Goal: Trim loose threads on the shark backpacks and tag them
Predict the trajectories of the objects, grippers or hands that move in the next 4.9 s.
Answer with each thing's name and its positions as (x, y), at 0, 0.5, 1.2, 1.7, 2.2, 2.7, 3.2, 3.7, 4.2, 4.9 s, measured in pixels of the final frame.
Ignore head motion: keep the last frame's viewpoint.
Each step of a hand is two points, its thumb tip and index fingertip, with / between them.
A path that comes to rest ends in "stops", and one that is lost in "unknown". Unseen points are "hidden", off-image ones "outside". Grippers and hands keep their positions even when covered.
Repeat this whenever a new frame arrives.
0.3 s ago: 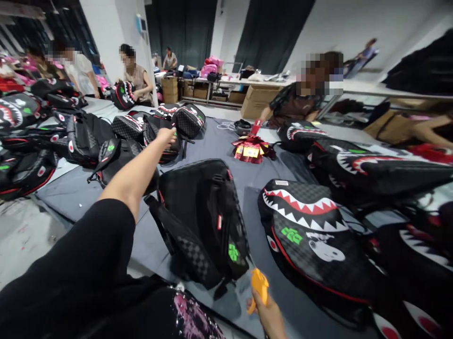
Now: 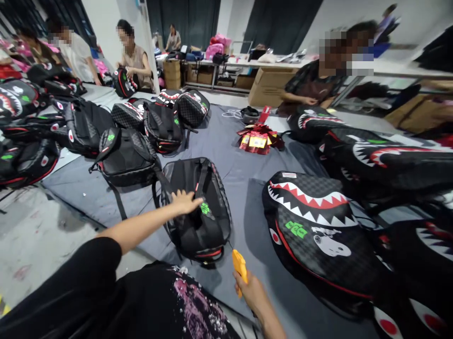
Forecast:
yellow air blow gun: (240, 267) (262, 250) (209, 202) (200, 201) (192, 201) (188, 197) (175, 204) (189, 230) (207, 235) (211, 248)
black checkered shark backpack: (195, 207) (186, 211) (181, 214) (184, 214) (184, 214) (183, 215) (184, 214) (185, 214) (186, 213) (189, 212)
left hand: (201, 200)/(193, 191) (172, 218)/(164, 200) (151, 207)/(155, 210) stops
right hand: (232, 271)/(233, 275) (265, 247)/(245, 252) (204, 199)/(213, 211) unknown

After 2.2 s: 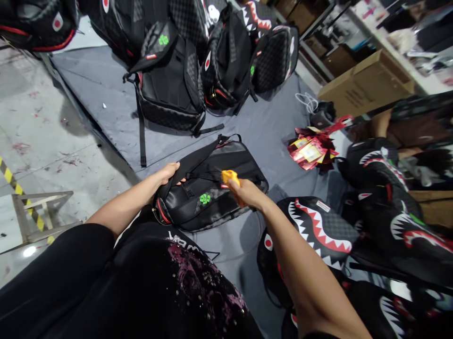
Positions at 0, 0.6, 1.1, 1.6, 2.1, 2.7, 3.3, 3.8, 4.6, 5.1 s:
yellow air blow gun: (231, 181) (230, 175) (219, 178) (227, 213) (236, 223) (231, 233) (243, 238) (259, 233) (254, 249) (209, 254)
black checkered shark backpack: (211, 186) (209, 185) (211, 186) (213, 186) (214, 186) (217, 186) (221, 187) (222, 188) (228, 190) (223, 182)
right hand: (232, 176)/(234, 185) (226, 174)/(229, 185) (210, 187)/(217, 196) (233, 207)/(240, 219) (232, 221)/(235, 235) (230, 233)/(225, 245) (244, 237)/(236, 250) (251, 236)/(247, 248) (249, 252)/(246, 259) (206, 259)/(205, 266)

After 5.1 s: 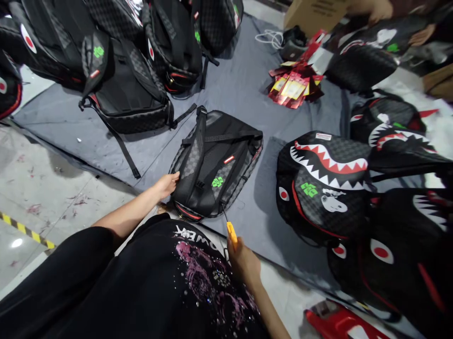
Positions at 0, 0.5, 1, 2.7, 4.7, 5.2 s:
yellow air blow gun: (231, 233) (225, 217) (229, 218) (229, 230) hidden (247, 199)
black checkered shark backpack: (216, 163) (217, 160) (214, 159) (247, 147) (227, 170) (219, 172)
left hand: (181, 173)/(185, 178) (190, 165)/(202, 176) (192, 165)/(207, 177) (239, 179)/(264, 159) (244, 186)/(241, 187) (225, 150)/(215, 159)
right hand: (230, 239)/(233, 245) (219, 219)/(224, 220) (223, 219)/(226, 222) (222, 231)/(219, 232) unknown

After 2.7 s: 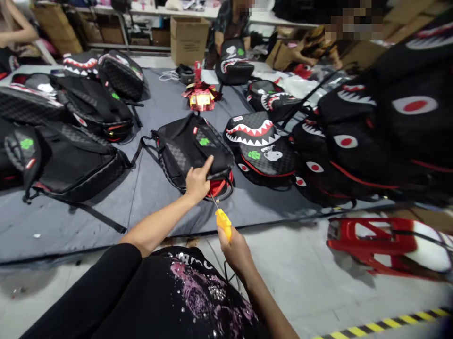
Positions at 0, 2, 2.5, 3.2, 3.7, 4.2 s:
yellow air blow gun: (224, 223) hidden (223, 191) (201, 213) (219, 202) (221, 204)
black checkered shark backpack: (195, 155) (192, 179) (187, 183) (189, 182) (194, 183) (195, 180)
left hand: (205, 180)/(210, 157) (209, 183)/(208, 185) (181, 165)/(179, 175) (193, 167)/(187, 177) (189, 163)/(183, 172) (195, 164)/(193, 169)

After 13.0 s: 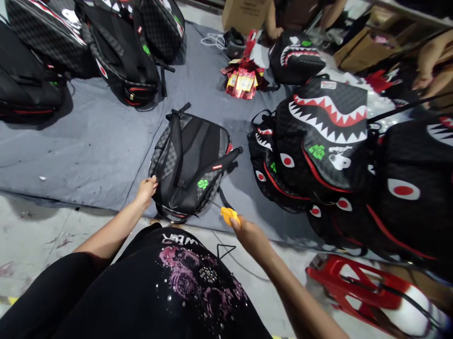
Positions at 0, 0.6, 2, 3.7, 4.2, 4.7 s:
yellow air blow gun: (229, 217) (197, 215) (219, 242) (211, 227) (221, 218) (201, 224)
black checkered shark backpack: (191, 165) (197, 165) (200, 160) (208, 158) (220, 132) (179, 156)
left hand: (158, 175)/(159, 174) (164, 164)/(177, 170) (165, 162)/(183, 167) (209, 185)/(218, 174) (216, 173)/(215, 165) (179, 229)/(181, 221)
right hand: (234, 218)/(236, 221) (197, 218)/(203, 218) (214, 245)/(217, 249) (199, 228)/(200, 221) (217, 224)/(219, 227) (199, 227)/(201, 227)

